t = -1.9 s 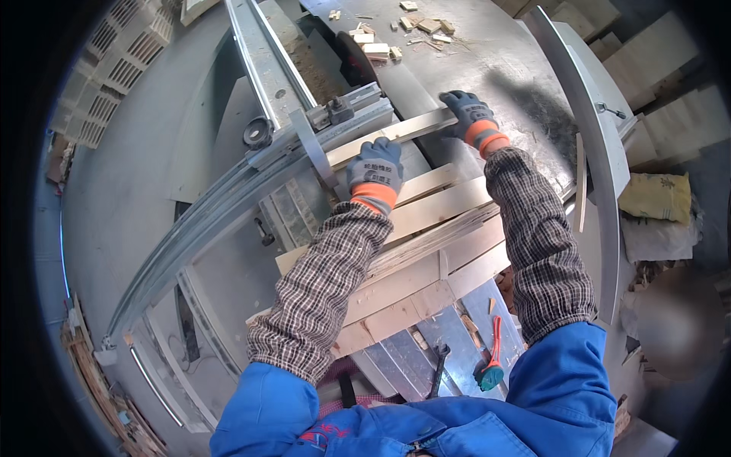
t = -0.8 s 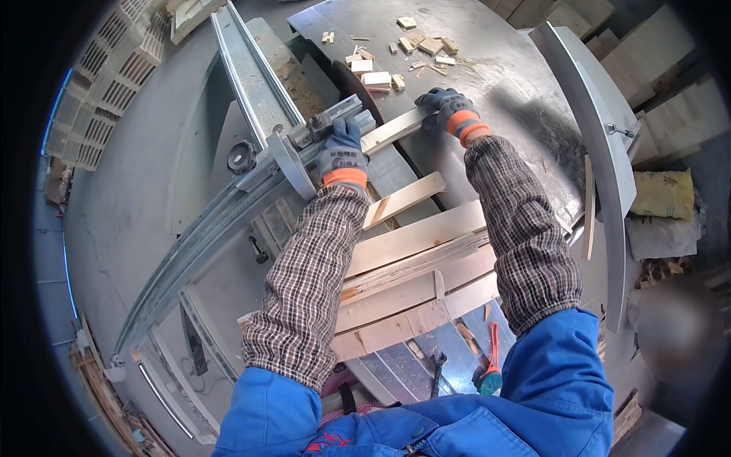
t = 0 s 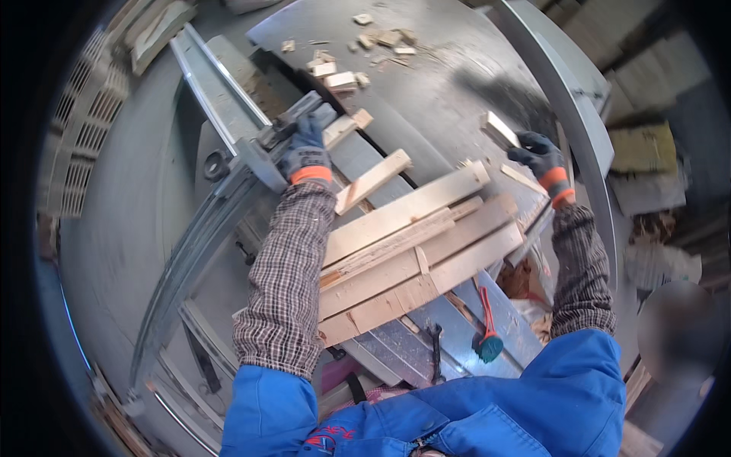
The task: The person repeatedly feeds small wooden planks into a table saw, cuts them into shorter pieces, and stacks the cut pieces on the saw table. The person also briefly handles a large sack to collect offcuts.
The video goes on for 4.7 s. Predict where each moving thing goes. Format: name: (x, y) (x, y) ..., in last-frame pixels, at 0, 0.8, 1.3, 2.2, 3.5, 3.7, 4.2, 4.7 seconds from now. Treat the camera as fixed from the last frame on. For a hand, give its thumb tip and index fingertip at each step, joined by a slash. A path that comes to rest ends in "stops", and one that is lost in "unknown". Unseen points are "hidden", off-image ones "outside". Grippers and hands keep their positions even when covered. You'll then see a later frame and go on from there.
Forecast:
short pale wooden plank: (333, 134) (343, 149) (350, 163) (501, 326) (549, 419) hidden hidden hidden
short wooden plank with a knot: (369, 183) (369, 183) (369, 183) (489, 297) (511, 381) (511, 381) (535, 370) (442, 176)
small wooden offcut: (503, 133) (536, 290) hidden hidden hidden hidden hidden hidden
long grooved metal sliding saw table: (445, 329) (458, 337) stops
left hand: (315, 148)/(308, 117) (334, 168)/(313, 142) (353, 190)/(328, 159) (499, 351)/(499, 323) (436, 352)/(442, 341) (363, 350)/(371, 336) (311, 372)/(316, 359) (361, 294)/(346, 268)
right hand: (512, 153)/(516, 135) (546, 288)/(544, 288) (547, 305)/(545, 301) (517, 345)/(513, 318) (541, 420)/(549, 426) (551, 410)/(561, 414) (528, 398)/(535, 384) (486, 200)/(477, 180)

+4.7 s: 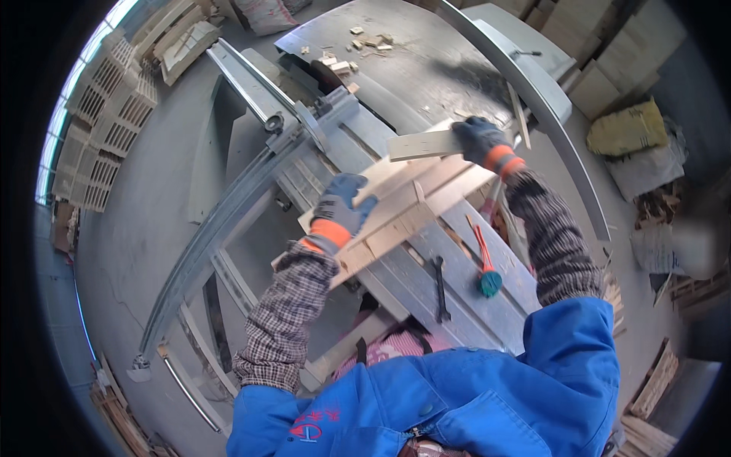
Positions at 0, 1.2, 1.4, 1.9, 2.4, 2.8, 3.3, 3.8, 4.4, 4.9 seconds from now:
short wooden plank with a knot: (434, 144) (365, 117) (362, 118) (359, 119) (357, 117) (353, 119) (352, 118) (354, 119) (356, 119) (340, 124)
short wooden offcut block: hidden hidden hidden hidden (378, 99) (380, 100) (402, 131) (395, 131) (425, 81) (574, 223)
long grooved metal sliding saw table: (457, 286) (447, 276) (446, 274) (446, 271) (446, 270) (444, 266) (446, 270) (449, 274) (451, 276) (463, 283)
left hand: (370, 200)/(360, 183) (350, 133)/(334, 108) (350, 134)/(333, 108) (346, 131)/(333, 106) (349, 133)/(333, 107) (346, 129)/(332, 106) (345, 132)/(332, 106) (345, 135)/(338, 110) (344, 128)/(346, 109) (340, 144)/(327, 120)
right hand: (463, 146)/(453, 131) (390, 109)/(380, 91) (390, 110)/(379, 93) (392, 109)/(380, 93) (388, 106)/(383, 87) (389, 108)/(381, 91) (417, 129)/(401, 116) (400, 134)/(396, 110) (419, 87)/(424, 76) (572, 215)/(576, 210)

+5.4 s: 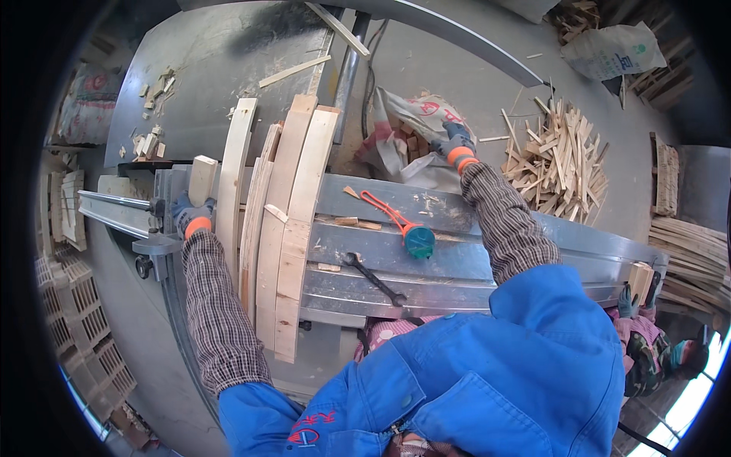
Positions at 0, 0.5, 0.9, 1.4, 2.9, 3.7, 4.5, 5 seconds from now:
short wooden plank with a knot: (202, 183) (392, 202) (575, 238) (612, 278) hidden hidden hidden hidden
white woven sack with pink stripes: (413, 139) (413, 139) (413, 139) (413, 139) (450, 107) (451, 113) (456, 94) (449, 133)
left hand: (210, 200)/(186, 193) (402, 212)/(383, 188) (370, 248)/(361, 229) (332, 252)/(317, 240) (349, 241)/(345, 241) (422, 151)/(389, 140) (347, 60)/(356, 59) (374, 148)/(359, 148)
right hand: (432, 142)/(443, 122) (403, 250)/(395, 198) (554, 245)/(562, 241) (584, 226)/(593, 219) (456, 118)/(453, 111) (429, 191)/(414, 169) (513, 161)/(515, 153) (510, 183)/(503, 175)

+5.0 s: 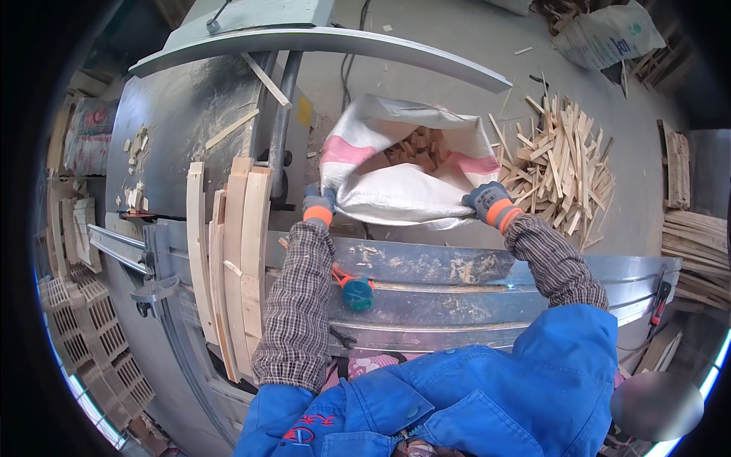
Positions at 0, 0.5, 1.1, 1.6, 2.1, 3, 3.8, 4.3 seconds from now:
long pale wooden plank: (198, 251) (198, 251) (198, 251) (198, 251) (198, 251) (198, 251) (199, 225) (192, 190)
white woven sack with pink stripes: (408, 162) (402, 170) (402, 179) (403, 175) (401, 176) (391, 169) stops
left hand: (332, 186)/(322, 185) (340, 187)/(327, 186) (340, 196)/(329, 186) (330, 175)/(321, 169) (343, 164)/(328, 154) (237, 250)/(228, 240) (201, 245)/(188, 233) (188, 213)/(180, 204)
right hand: (478, 212)/(470, 203) (422, 174)/(413, 159) (458, 120)/(464, 105) (437, 127)/(445, 111) (420, 129)/(423, 121) (420, 152)/(418, 151) (222, 199)/(186, 196) (206, 161)/(189, 158)

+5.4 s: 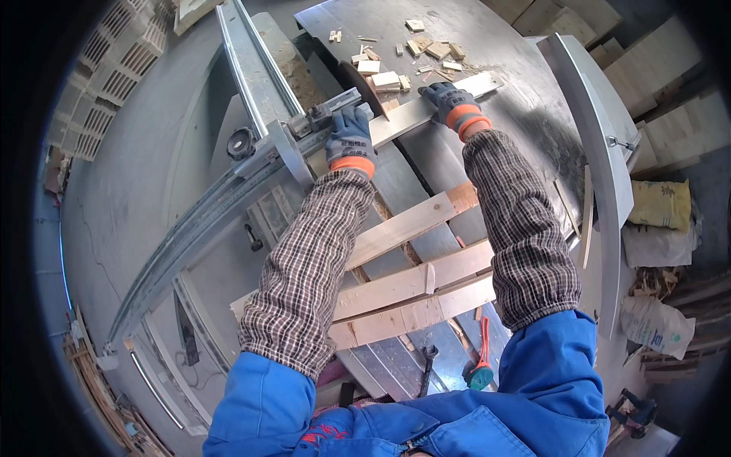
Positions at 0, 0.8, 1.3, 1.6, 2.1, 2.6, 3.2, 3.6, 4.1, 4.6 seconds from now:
long pale wooden plank: (405, 118) (462, 120) (472, 158) (468, 141) stops
short cut wooden piece: hidden (372, 134) (372, 134) (368, 135) (401, 147) (475, 353) (485, 428) (521, 428) (525, 451) hidden
long plank with a brown end: (371, 242) (371, 242) (371, 242) (371, 242) (371, 242) (371, 242) (371, 242) (371, 242) (371, 242) (348, 276)
left hand: (366, 145)/(358, 114) (366, 144)/(358, 111) (369, 146)/(360, 113) (372, 146)/(360, 119) (395, 171)/(385, 143) (480, 360)/(480, 333) (480, 432)/(495, 414) (424, 391)/(431, 371) (307, 327)/(310, 318) (277, 336)/(278, 323)
right hand: (437, 118)/(420, 90) (460, 132)/(447, 106) (466, 177)/(451, 147) (409, 149)/(404, 113) (432, 146)/(437, 134) (521, 329)/(508, 312) (518, 431)/(526, 409) (544, 442)/(538, 433) (518, 456)/(505, 455) (581, 347)/(593, 337)

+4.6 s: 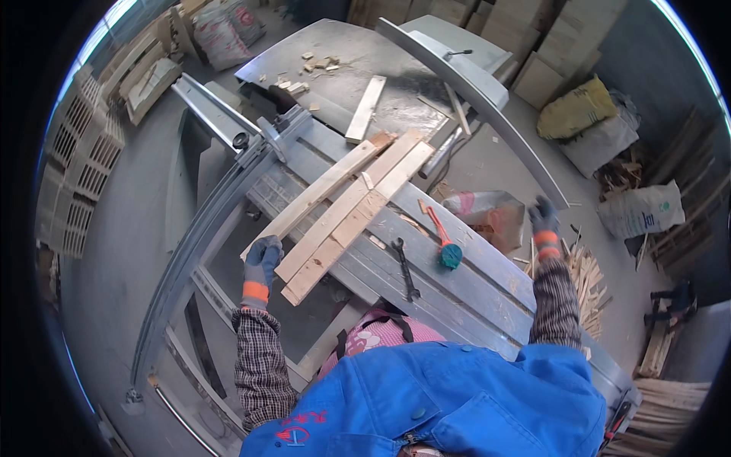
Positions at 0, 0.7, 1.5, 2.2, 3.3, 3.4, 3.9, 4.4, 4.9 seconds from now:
long pale wooden plank: (365, 109) (368, 116) (321, 121) (319, 123) (316, 123) (313, 126) (310, 128) (307, 134) (304, 141)
layered wooden offcut: hidden hidden hidden hidden hidden (331, 110) (365, 89) (502, 178) hidden
long grooved metal sliding saw table: (423, 260) (423, 260) (423, 260) (416, 259) (424, 267) (423, 267) (428, 271) (427, 286) (416, 297)
left hand: (276, 245)/(275, 240) (254, 234)/(252, 229) (325, 142)/(304, 121) (305, 135)/(298, 119) (308, 137)/(296, 117) (307, 137)/(294, 117) (304, 135)/(295, 117) (303, 144)/(297, 119) (304, 155)/(295, 137)
right hand: (530, 208)/(536, 196) (373, 104)/(364, 101) (352, 113)/(341, 94) (344, 116)/(330, 103) (339, 117)/(326, 103) (339, 117)/(326, 103) (363, 78)/(361, 96) (498, 170)/(496, 178) (509, 232)/(515, 236)

